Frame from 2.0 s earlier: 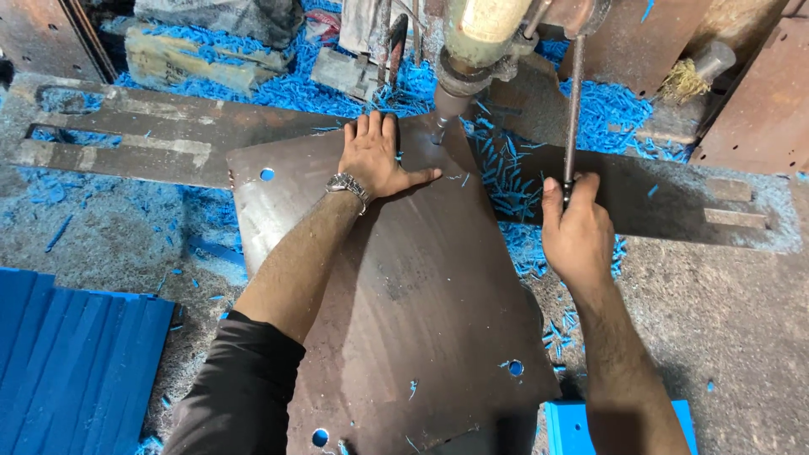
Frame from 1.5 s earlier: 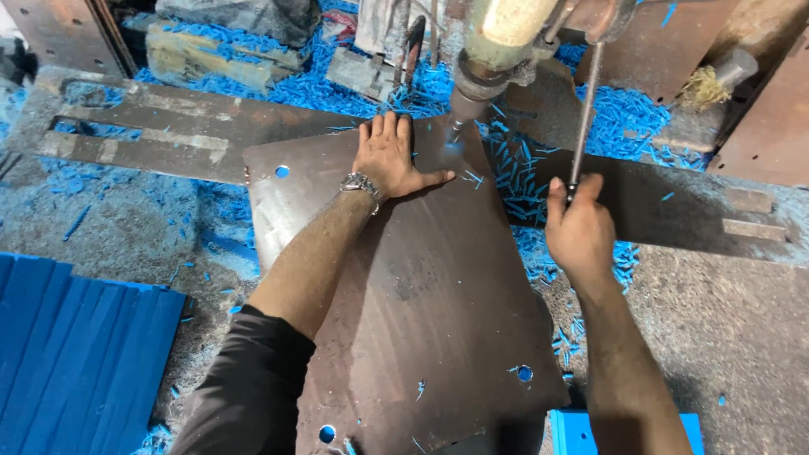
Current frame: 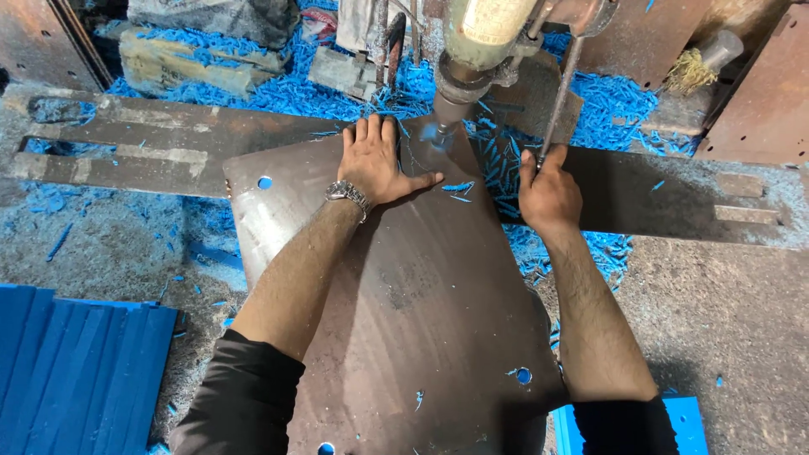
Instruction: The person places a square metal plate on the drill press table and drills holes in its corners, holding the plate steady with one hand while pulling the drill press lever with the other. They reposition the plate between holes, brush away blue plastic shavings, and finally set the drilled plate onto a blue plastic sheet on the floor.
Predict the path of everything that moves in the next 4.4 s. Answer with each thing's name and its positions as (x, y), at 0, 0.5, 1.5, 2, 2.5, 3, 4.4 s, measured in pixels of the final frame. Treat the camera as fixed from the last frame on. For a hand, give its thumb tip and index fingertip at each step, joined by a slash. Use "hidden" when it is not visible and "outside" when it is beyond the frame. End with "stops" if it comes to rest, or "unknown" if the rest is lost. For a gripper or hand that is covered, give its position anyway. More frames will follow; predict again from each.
drill press feed lever: (559, 101) (556, 94) (555, 85) (555, 82) (548, 78) (547, 68) (564, 65)
left hand: (435, 179)/(390, 122) (435, 178)/(390, 120) (434, 181)/(390, 123) (434, 187)/(390, 125) (433, 183)/(389, 125) (431, 184)/(388, 126) (433, 196)/(389, 132)
right hand: (528, 156)/(550, 156) (521, 142)/(544, 147) (518, 123)/(551, 118) (519, 108)/(551, 105) (523, 96)/(548, 90) (524, 84)/(551, 74) (545, 55)/(544, 45)

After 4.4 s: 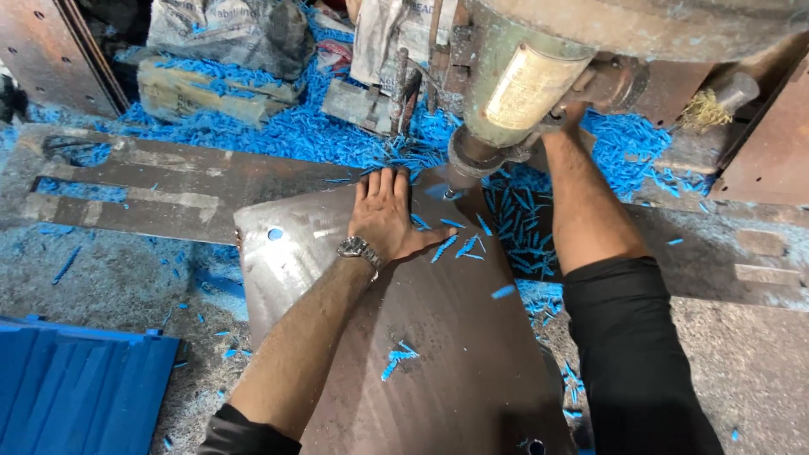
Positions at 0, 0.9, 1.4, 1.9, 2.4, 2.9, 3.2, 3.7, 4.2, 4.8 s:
square brown metal plate: (404, 335) (409, 337) (410, 344) (390, 360) (381, 362) (293, 396) (279, 444) (294, 401) (286, 401) (338, 382)
drill press feed lever: (582, 101) (581, 154) (617, 183) (601, 211) stops
left hand: (448, 234)/(404, 170) (451, 233)/(405, 172) (462, 235)/(406, 172) (518, 315)/(490, 281) outside outside outside outside outside (152, 379)/(144, 363)
right hand: (562, 91)/(560, 80) (530, 206)/(547, 219) outside (640, 351)/(610, 347) outside outside outside (478, 277)/(491, 251) (493, 387)/(512, 366) outside/(555, 421)

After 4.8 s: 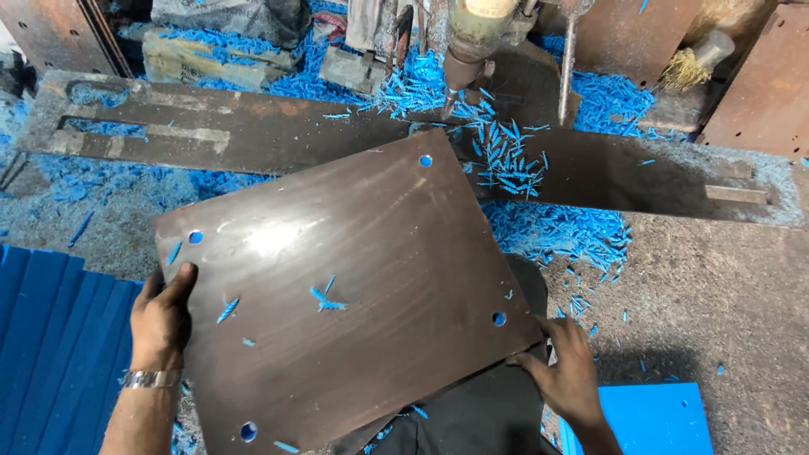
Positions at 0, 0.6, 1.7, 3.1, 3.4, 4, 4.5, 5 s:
square brown metal plate: (344, 284) (374, 252) stops
drill press feed lever: (566, 71) (566, 71) (566, 71) (566, 71) (547, 65) (605, 86) (599, 88) (591, 92)
left hand: (183, 272)/(174, 266) (223, 241)/(210, 236) (370, 200)/(350, 158) (452, 167)/(406, 115) (448, 160)/(399, 109) stops
right hand: (514, 357)/(536, 325) (532, 321)/(560, 282) (526, 312)/(557, 276) outside/(775, 24) (746, 53)/(736, 24) (637, 153)/(652, 125) (622, 162)/(640, 132) (603, 166)/(627, 137)

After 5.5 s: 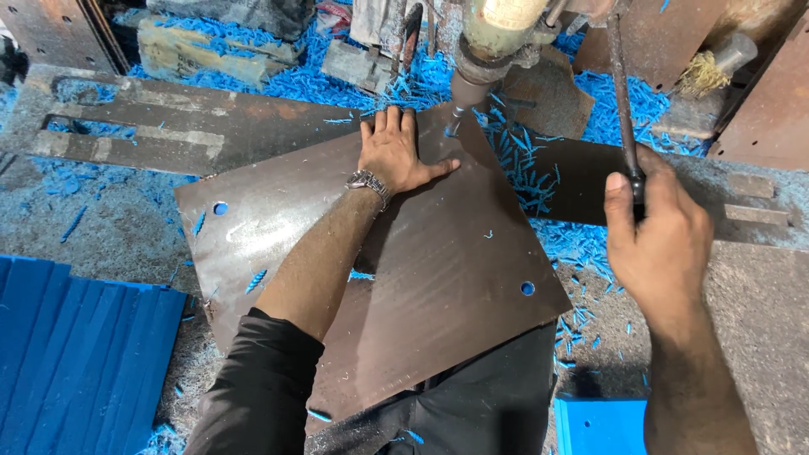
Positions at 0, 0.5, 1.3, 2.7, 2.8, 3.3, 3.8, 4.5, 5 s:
drill press feed lever: (624, 107) (616, 111) (611, 108) (593, 110) (591, 113) (585, 112) (578, 108) (569, 104) (569, 99)
right hand: (619, 180)/(642, 152) (607, 183)/(629, 159) (596, 185)/(616, 186) (572, 178)/(583, 180) (569, 179)/(582, 180) (559, 176)/(571, 174) (547, 173)/(564, 172) (535, 159)/(553, 160) (532, 153)/(549, 156)

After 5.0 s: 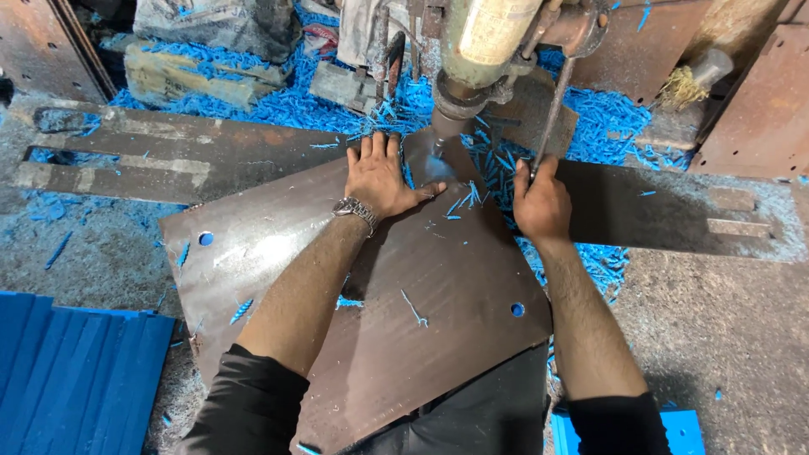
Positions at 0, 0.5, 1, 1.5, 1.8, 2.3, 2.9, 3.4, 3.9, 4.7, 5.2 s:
drill press feed lever: (552, 114) (549, 107) (546, 97) (545, 98) (543, 93) (540, 87) (537, 83) (537, 84) (534, 81) (536, 80) (542, 75)
right hand: (520, 167)/(537, 169) (516, 155)/(541, 151) (510, 140)/(541, 134) (510, 130)/(538, 125) (509, 121)/(540, 114) (508, 107)/(541, 102) (510, 96)/(542, 87) (516, 97)/(545, 75) (522, 91)/(534, 66) (549, 53)/(533, 38) (558, 24)/(532, 7)

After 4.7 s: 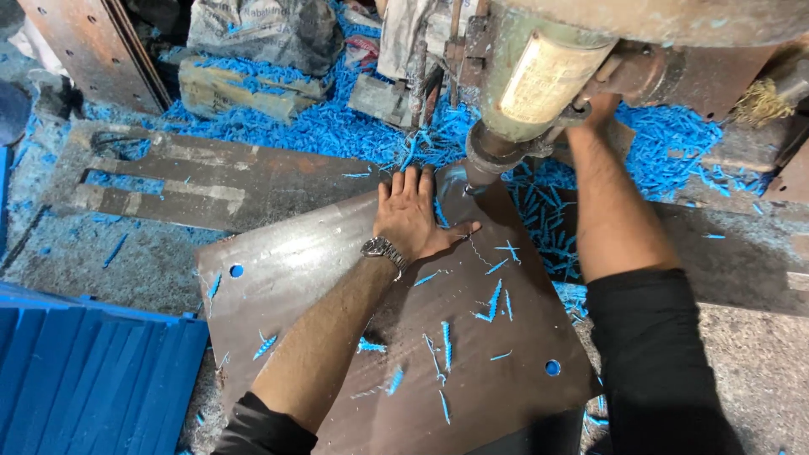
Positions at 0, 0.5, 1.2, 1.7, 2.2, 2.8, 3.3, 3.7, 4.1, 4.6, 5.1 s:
square brown metal plate: (394, 327) (390, 320) (392, 327) (391, 327) (387, 386) (389, 391) (400, 408) (345, 367) (304, 378) (305, 365) (328, 399)
drill press feed lever: (594, 91) (600, 85) (622, 167) (640, 170) stops
left hand: (473, 228)/(425, 167) (471, 228)/(425, 166) (478, 224)/(423, 164) (482, 232)/(427, 169) (530, 304)/(480, 228) outside outside outside/(99, 434) (167, 401)/(145, 394) (169, 367)/(155, 368) (184, 368)/(185, 355)
right hand: (613, 64)/(595, 47) (624, 30)/(594, 11) (583, 241)/(587, 245) outside (709, 400)/(660, 397) (604, 447)/(602, 439) outside outside outside/(493, 405) (493, 438)/(482, 396) outside

